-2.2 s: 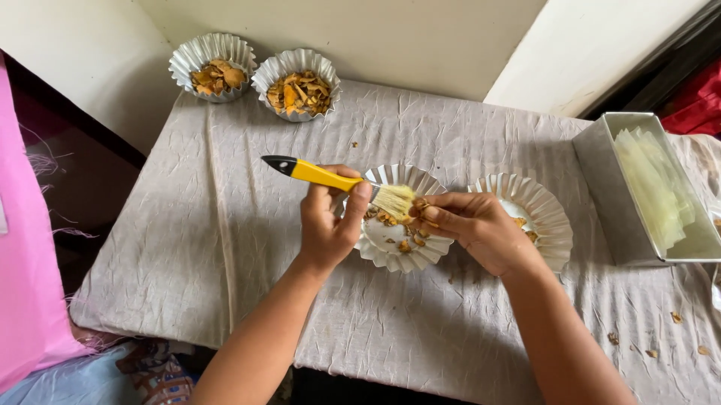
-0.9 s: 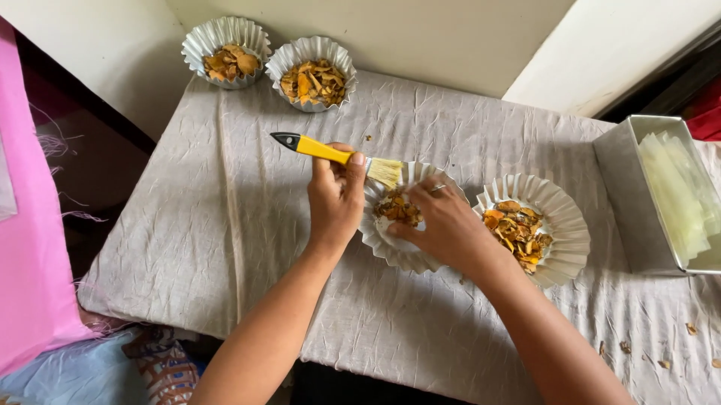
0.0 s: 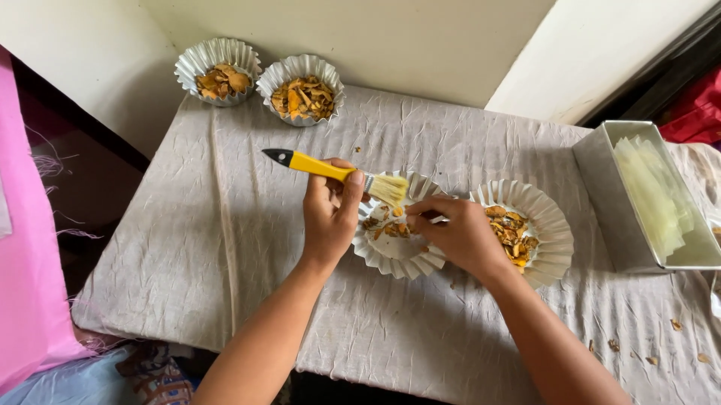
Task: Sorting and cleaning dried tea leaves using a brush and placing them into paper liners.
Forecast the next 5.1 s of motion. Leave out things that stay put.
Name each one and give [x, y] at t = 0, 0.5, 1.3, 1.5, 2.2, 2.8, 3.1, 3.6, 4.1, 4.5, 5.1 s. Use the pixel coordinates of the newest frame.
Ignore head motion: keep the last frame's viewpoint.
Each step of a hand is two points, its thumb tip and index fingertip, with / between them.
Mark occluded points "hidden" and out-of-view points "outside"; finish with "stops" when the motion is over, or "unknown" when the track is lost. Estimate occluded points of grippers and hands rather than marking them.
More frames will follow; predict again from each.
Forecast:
yellow-handled brush: [333, 173] [357, 188] [344, 174] [339, 173] [337, 174] [346, 185] [348, 178] [377, 184] [366, 188] [350, 179] [353, 182]
fluted metal tin of small dried pieces: [519, 233] [519, 233] [519, 233] [519, 233] [519, 233] [519, 233] [517, 230] [534, 235] [543, 238] stops
left hand: [361, 175]/[351, 169] [385, 195]/[377, 184] [367, 177]/[355, 170] [363, 176]/[353, 171] [362, 176]/[352, 170] [374, 189]/[366, 182] [375, 180]/[363, 174] [401, 189]/[392, 183] [391, 188]/[380, 178] [374, 176]/[365, 171] [380, 181]/[366, 172]
right hand: [413, 223]/[408, 212] [438, 207]/[430, 202] [452, 243]/[450, 230] [418, 245]/[408, 240] [405, 237]/[402, 236] [442, 207]/[435, 198] [512, 229]/[510, 220] [543, 295]/[548, 285] [435, 248]/[431, 241] [412, 244]/[394, 237] [429, 255]/[424, 249]

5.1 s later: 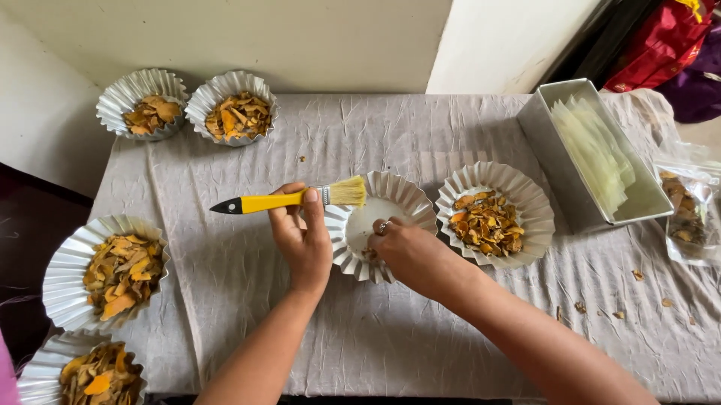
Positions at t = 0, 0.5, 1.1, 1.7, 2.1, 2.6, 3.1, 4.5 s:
yellow-handled brush: [290, 199] [305, 215] [317, 205] [307, 200] [300, 200] [294, 201] [423, 215] [377, 313]
fluted metal tin of dried slices: [83, 371] [83, 371] [83, 371] [83, 371] [83, 371] [83, 371] [83, 371] [289, 154]
left hand: [316, 194]/[303, 187] [330, 212]/[324, 203] [346, 206]/[337, 197] [334, 198]/[324, 190] [328, 199]/[318, 191] [322, 199]/[315, 193] [450, 243]/[426, 200] [256, 158]/[245, 149]
right hand: [390, 254]/[384, 248] [396, 213]/[394, 205] [484, 225]/[489, 216] [382, 257]/[377, 237] [380, 238]/[378, 240] [433, 220]/[431, 207] [430, 247]/[428, 210] [401, 275]/[397, 272]

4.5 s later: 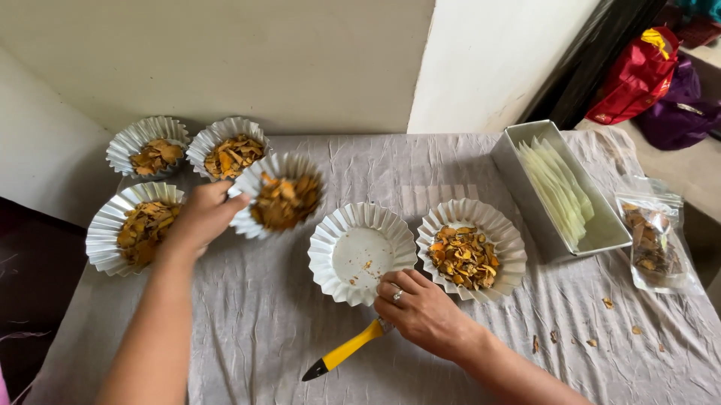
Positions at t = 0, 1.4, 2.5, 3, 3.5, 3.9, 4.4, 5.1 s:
yellow-handled brush: [358, 342] [450, 269] [558, 220] [535, 229] [525, 232] [517, 236] [508, 239] [364, 299]
fluted metal tin of dried slices: [136, 227] [239, 158] [401, 157] stops
fluted metal tin of dried slices: [276, 195] [316, 152] stops
fluted metal tin of yellow slices: hidden [100, 343] [73, 333] [125, 282] [130, 243] stops
fluted metal tin of large slices: hidden hidden hidden hidden [60, 355] [83, 358] [189, 339] [225, 240]
left hand: [248, 197]/[240, 188] [261, 190]/[269, 191] [193, 303]/[143, 300] [152, 321]/[160, 306] [193, 299]/[143, 295] [141, 339]/[141, 334] [248, 341]/[228, 352] [382, 303]/[402, 290]
right hand: [381, 304]/[378, 302] [453, 277]/[448, 265] [509, 223]/[508, 221] [491, 230]/[491, 226] [484, 234]/[484, 228] [476, 236]/[475, 230] [471, 240]/[472, 230] [375, 342]/[384, 333]

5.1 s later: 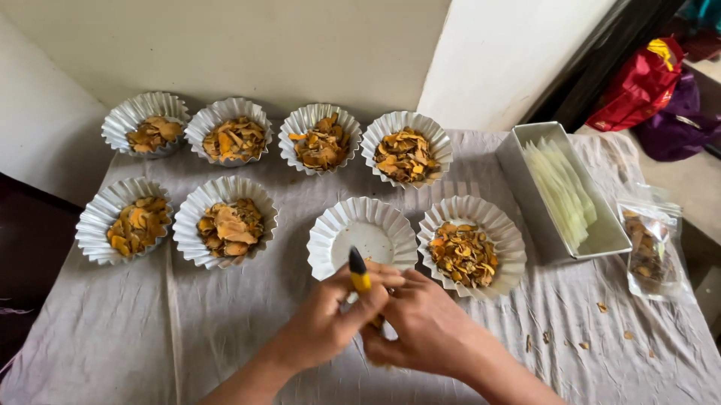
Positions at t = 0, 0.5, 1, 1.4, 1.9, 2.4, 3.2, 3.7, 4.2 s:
yellow-handled brush: [366, 290] [243, 251] [273, 262] [376, 261] [325, 258] [193, 208] [201, 202] stops
fluted metal tin with crumbs: [362, 245] [361, 259] [611, 319] [639, 344] [622, 345] [622, 345] [622, 345] [622, 345] hidden
fluted metal tin of small dried pieces: [471, 246] [471, 246] [471, 246] [471, 246] [396, 248] [369, 243] stops
clear plastic pouch: hidden hidden hidden hidden hidden hidden hidden [583, 163] [421, 212]
left hand: [386, 295]/[404, 283] [225, 211]/[254, 233] [277, 223]/[293, 239] [408, 243]/[401, 254] [351, 243]/[349, 243] [240, 189]/[243, 173] [236, 205]/[245, 174] [266, 222]/[268, 198] [358, 255]/[324, 180]
right hand: [373, 334]/[383, 325] [387, 303]/[371, 298] [595, 397]/[594, 365] [586, 389]/[622, 357] [555, 366]/[570, 340] [550, 364]/[563, 332] [580, 199]/[590, 209] [588, 175]/[597, 173] [463, 207]/[459, 202]

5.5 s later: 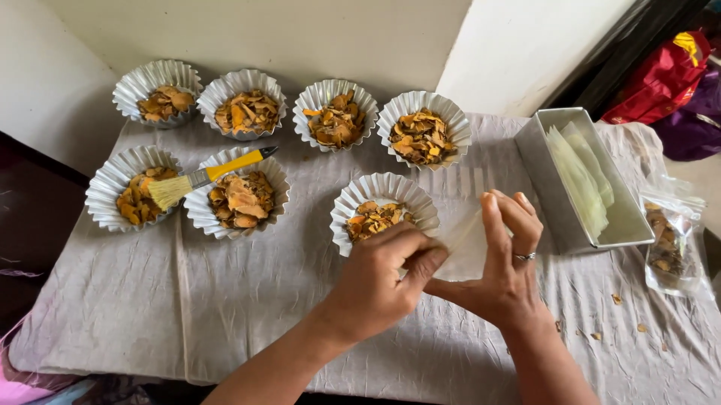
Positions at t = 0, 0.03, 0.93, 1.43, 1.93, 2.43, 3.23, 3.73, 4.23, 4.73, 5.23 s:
clear plastic pouch: [464, 241] [464, 241] [470, 236] [473, 230] [469, 218] [471, 236] [461, 231] [468, 231] [458, 219] [442, 221] [435, 221]
left hand: [446, 258]/[443, 256] [445, 257]/[437, 259] [463, 252]/[438, 250] [458, 243]/[448, 243] [447, 235]/[450, 239] [449, 229]/[445, 230] [441, 253]/[437, 261] [463, 254]/[486, 248] [375, 256]/[381, 231] [386, 229]/[394, 200] [404, 223]/[410, 197]
right hand: [416, 260]/[488, 203] [414, 262]/[489, 203] [472, 251]/[470, 254] [468, 254]/[470, 260] [478, 251]/[468, 262] [435, 255]/[479, 208] [430, 254]/[458, 203] [441, 250]/[477, 194] [443, 245]/[460, 181] [425, 250]/[444, 186] [412, 246]/[435, 183]

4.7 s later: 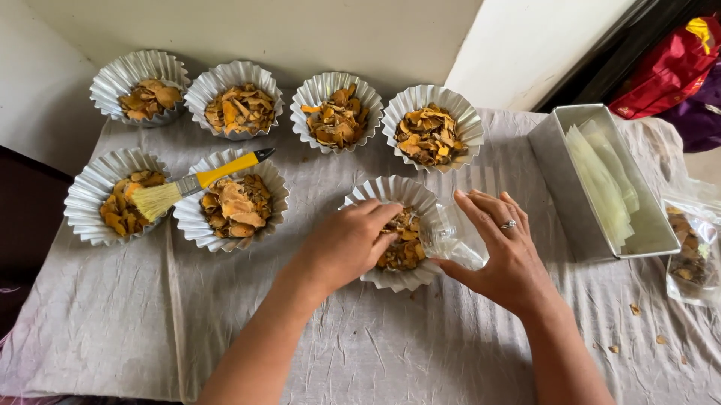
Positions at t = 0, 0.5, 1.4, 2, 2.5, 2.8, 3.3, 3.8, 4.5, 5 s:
clear plastic pouch: [455, 233] [448, 233] [440, 229] [439, 229] [492, 210] [470, 220] [457, 229] [446, 233] stops
handful of dried orange pieces: hidden [402, 222] [399, 222] [446, 236] [493, 211] [470, 221] [471, 238] [456, 242] hidden hidden
handful of dried orange pieces: hidden hidden hidden hidden hidden hidden [394, 213] [408, 214] [410, 226] [434, 236]
left hand: [393, 240]/[402, 209] [416, 240]/[421, 209] [418, 228]/[405, 205] [438, 266]/[437, 247] [422, 272]/[418, 215] [413, 257]/[409, 232] [412, 218]/[409, 199] [426, 226]/[423, 195] [409, 219]/[416, 205] [438, 260]/[424, 233]
right hand: [435, 263]/[458, 195] [422, 259]/[448, 193] [412, 261]/[447, 194] [423, 253]/[452, 197] [466, 230]/[519, 176] [449, 246]/[486, 190] [434, 253]/[468, 191] [420, 255]/[454, 195] [421, 257]/[460, 193] [427, 252]/[466, 195]

